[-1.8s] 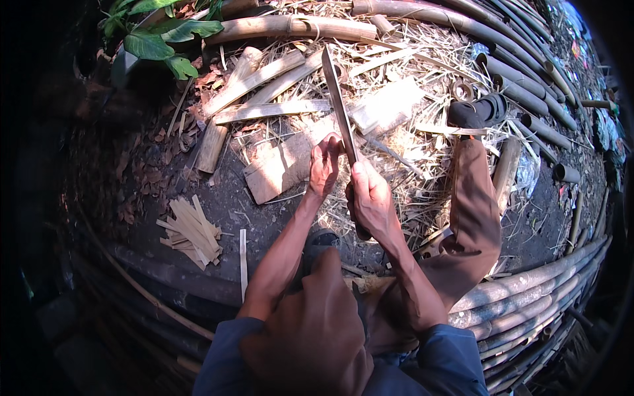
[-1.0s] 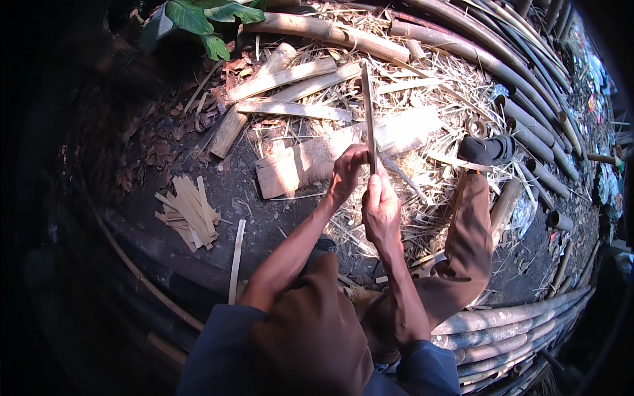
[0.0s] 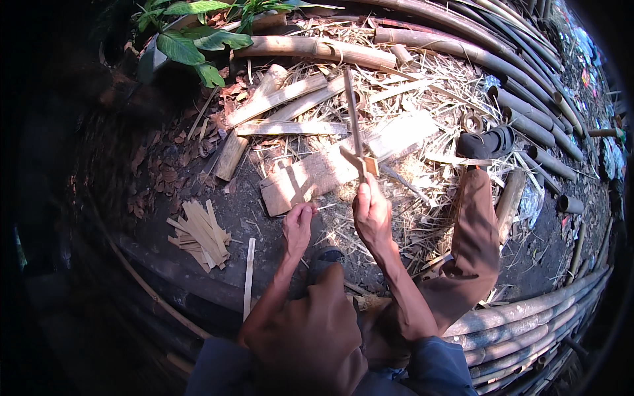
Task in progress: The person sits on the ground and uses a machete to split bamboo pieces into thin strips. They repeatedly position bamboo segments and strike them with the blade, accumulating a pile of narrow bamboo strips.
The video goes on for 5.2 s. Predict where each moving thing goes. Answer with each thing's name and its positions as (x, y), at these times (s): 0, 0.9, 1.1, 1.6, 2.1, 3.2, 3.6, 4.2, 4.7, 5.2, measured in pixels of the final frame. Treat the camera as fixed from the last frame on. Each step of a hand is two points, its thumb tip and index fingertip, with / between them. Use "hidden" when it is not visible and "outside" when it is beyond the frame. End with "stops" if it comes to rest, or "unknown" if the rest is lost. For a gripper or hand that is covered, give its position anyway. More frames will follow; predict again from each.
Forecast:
machete: (358, 148) (344, 178) (345, 181) (349, 183) (345, 181) (385, 199) (368, 201) (360, 188) (366, 191) (333, 189)
pale bamboo strip: (363, 165) (348, 179) (346, 179) (343, 180) (339, 180) (314, 139) (324, 156) (331, 158) (333, 156) (322, 160)
pale bamboo slat: (371, 166) (361, 180) (366, 178) (379, 172) (392, 167) hidden hidden hidden hidden hidden
left hand: (307, 208)/(313, 208) (329, 176)/(327, 191) (340, 164)/(336, 180) (299, 192)/(309, 192) (332, 189)/(320, 162) (342, 141)/(339, 134) (290, 145)/(301, 144) (312, 153)/(316, 159) (304, 143)/(312, 144) (305, 154)/(311, 154)
right hand: (360, 190)/(357, 184) (351, 197)/(352, 205) (345, 207)/(353, 204) (351, 206)/(354, 212) (346, 207)/(350, 213) (382, 228)/(382, 233) (366, 228)/(371, 233) (355, 213)/(359, 220) (366, 214)/(363, 225) (354, 218)/(358, 228)

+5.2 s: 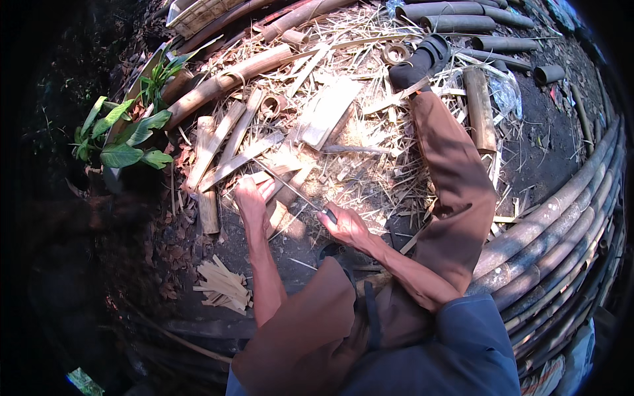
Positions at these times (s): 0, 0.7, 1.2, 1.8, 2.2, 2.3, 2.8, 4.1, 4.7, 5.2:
machete: (295, 192) (312, 176) (296, 177) (308, 182) (328, 143) (325, 148) (326, 175) (314, 173) (295, 167) (297, 169)
pale bamboo strip: (269, 174) (257, 178) (281, 221) (286, 218) (307, 212) (307, 214) (240, 254) (240, 267) stops
pale bamboo slat: hidden hidden hidden hidden hidden hidden hidden (275, 169) (297, 168) (295, 169)
left hand: (251, 178)/(258, 174) (278, 179)/(268, 172) (295, 245)/(295, 218) (289, 238)/(294, 240) (307, 235)/(307, 241) (304, 237)/(306, 244) (247, 265)/(249, 269) (280, 168)/(281, 164) (307, 181)/(295, 164) (299, 171)/(301, 159)
right hand: (327, 207)/(339, 214) (333, 207)/(341, 196) (337, 186)/(343, 176) (349, 189)/(357, 184) (314, 178)/(322, 184) (313, 178)/(320, 186) (331, 209)/(343, 214) (327, 209)/(323, 178) (308, 182)/(309, 197) (309, 183)/(309, 195)

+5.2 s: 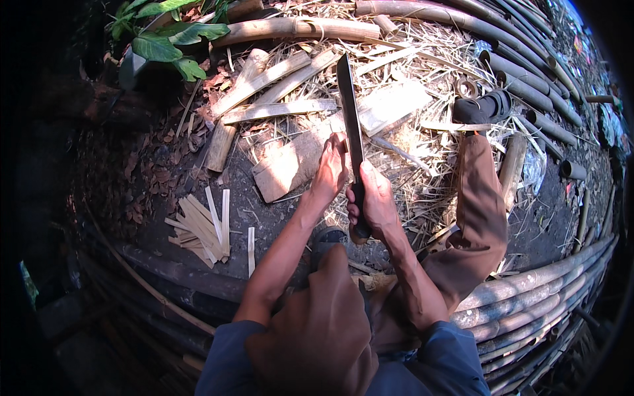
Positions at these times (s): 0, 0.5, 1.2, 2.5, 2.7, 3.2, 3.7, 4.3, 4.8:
machete: (354, 147) (351, 137) (356, 135) (330, 143) (321, 148) (330, 151) (318, 151) (305, 146) (333, 157)
pale bamboo slat: (341, 145) (345, 143) (352, 145) (323, 149) (319, 155) (317, 157) (314, 154) stops
narrow bamboo offcut: hidden hidden hidden (371, 144) (364, 149) (399, 150) (376, 141) (392, 142) (420, 131)
left hand: (348, 149)/(349, 137) (356, 154)/(353, 142) (357, 160)/(346, 135) (286, 152)/(303, 168) (303, 136)/(305, 153) (296, 147)/(306, 166) (298, 146)/(304, 159) (291, 150)/(297, 164) (281, 152)/(288, 166)
right hand: (362, 165)/(352, 177) (360, 166)/(351, 166) (361, 169)/(358, 153) (336, 175)/(344, 162) (332, 185)/(344, 167) (334, 188)/(339, 188) (331, 186)/(339, 188) (322, 188)/(324, 192) (334, 182)/(333, 189)

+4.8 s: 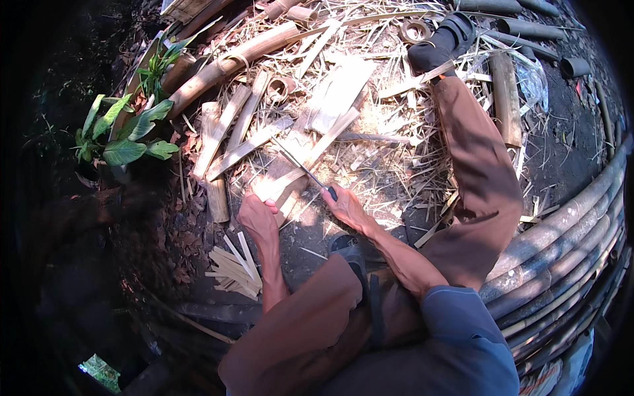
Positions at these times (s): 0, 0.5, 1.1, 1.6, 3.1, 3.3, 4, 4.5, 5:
machete: (307, 172) (301, 176) (315, 173) (300, 179) (287, 210) (293, 189) (378, 163) (360, 177) (346, 190)
pale bamboo slat: (278, 184) (278, 185) (285, 178) (275, 184) (280, 179) (274, 193) (252, 247) (253, 256) (253, 256)
wide curved bamboo segment: (342, 94) (342, 94) (342, 94) (342, 94) (342, 94) (342, 94) (342, 94) (342, 94) (332, 85)
left hand: (250, 197)/(264, 203) (248, 196)/(263, 201) (248, 194)/(264, 199) (254, 191)/(267, 198) (291, 213)/(291, 209) (287, 234)/(290, 221) (260, 263)/(252, 262) (275, 208)/(266, 203) (336, 103)/(325, 92)
right hand: (316, 196)/(322, 201) (318, 200)/(327, 199) (322, 197)/(331, 196) (325, 198)/(337, 199) (330, 214)/(333, 199) (337, 177)/(344, 170) (395, 196)/(405, 194) (380, 206)/(392, 203) (362, 211)/(370, 210)

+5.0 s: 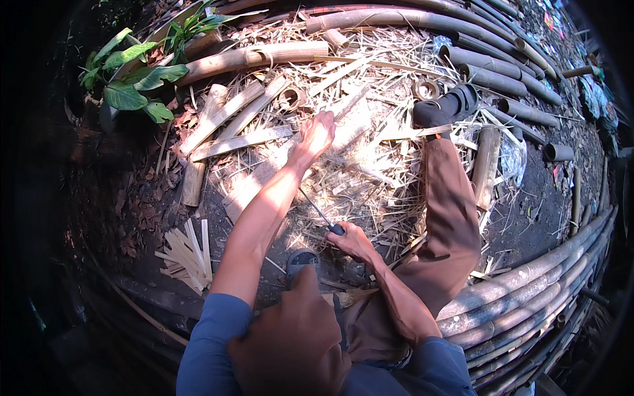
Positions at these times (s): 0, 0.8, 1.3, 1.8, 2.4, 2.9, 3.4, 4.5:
machete: (319, 211) (300, 159) (276, 164) (270, 149) (254, 147) (236, 111) (259, 144) (319, 137)
wide curved bamboo segment: (339, 111) (274, 161) (271, 169) (274, 156) (269, 153) (217, 141) (258, 163) (305, 147)
left hand: (335, 128)/(328, 115) (285, 166)/(284, 158) (284, 171)/(283, 161) (278, 171)/(281, 167) (274, 175)/(264, 161) (245, 247)/(239, 236) (244, 243)/(240, 232) (240, 188)/(239, 183)
right hand: (329, 233)/(336, 235) (312, 198)/(313, 180) (290, 192)/(287, 179) (288, 199)/(294, 183) (275, 200)/(284, 188) (267, 200)/(273, 186) (288, 193)/(297, 185) (329, 167)/(337, 167)

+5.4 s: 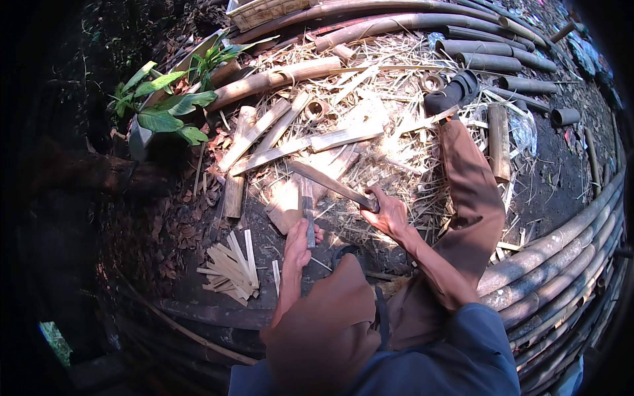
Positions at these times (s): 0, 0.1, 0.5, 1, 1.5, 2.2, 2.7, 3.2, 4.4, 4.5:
machete: (337, 187) (328, 195) (368, 130) (376, 136) (339, 157) (312, 171) (310, 197) (300, 219) (354, 165) (356, 169)
bamboo strip with dark skin: (308, 211) (314, 203) (309, 214) (308, 230) (316, 210) (293, 204) (304, 212) (301, 198) (306, 171) (306, 177)
left hand: (309, 218)/(315, 221) (311, 211)/(318, 215) (301, 238)/(314, 229) (296, 251)/(308, 239) (321, 244)/(315, 224) (310, 211)/(306, 198) (295, 213)/(308, 208) (312, 225)/(313, 221) (273, 186)/(268, 181) (278, 187)/(275, 182)
right hand: (366, 208)/(372, 195) (361, 214)/(367, 202) (376, 170)/(380, 171) (384, 168)/(388, 166) (370, 181)/(377, 179) (332, 204)/(342, 208) (344, 202)/(349, 194) (345, 217)/(349, 207) (361, 196)/(362, 180) (365, 198)/(366, 181)

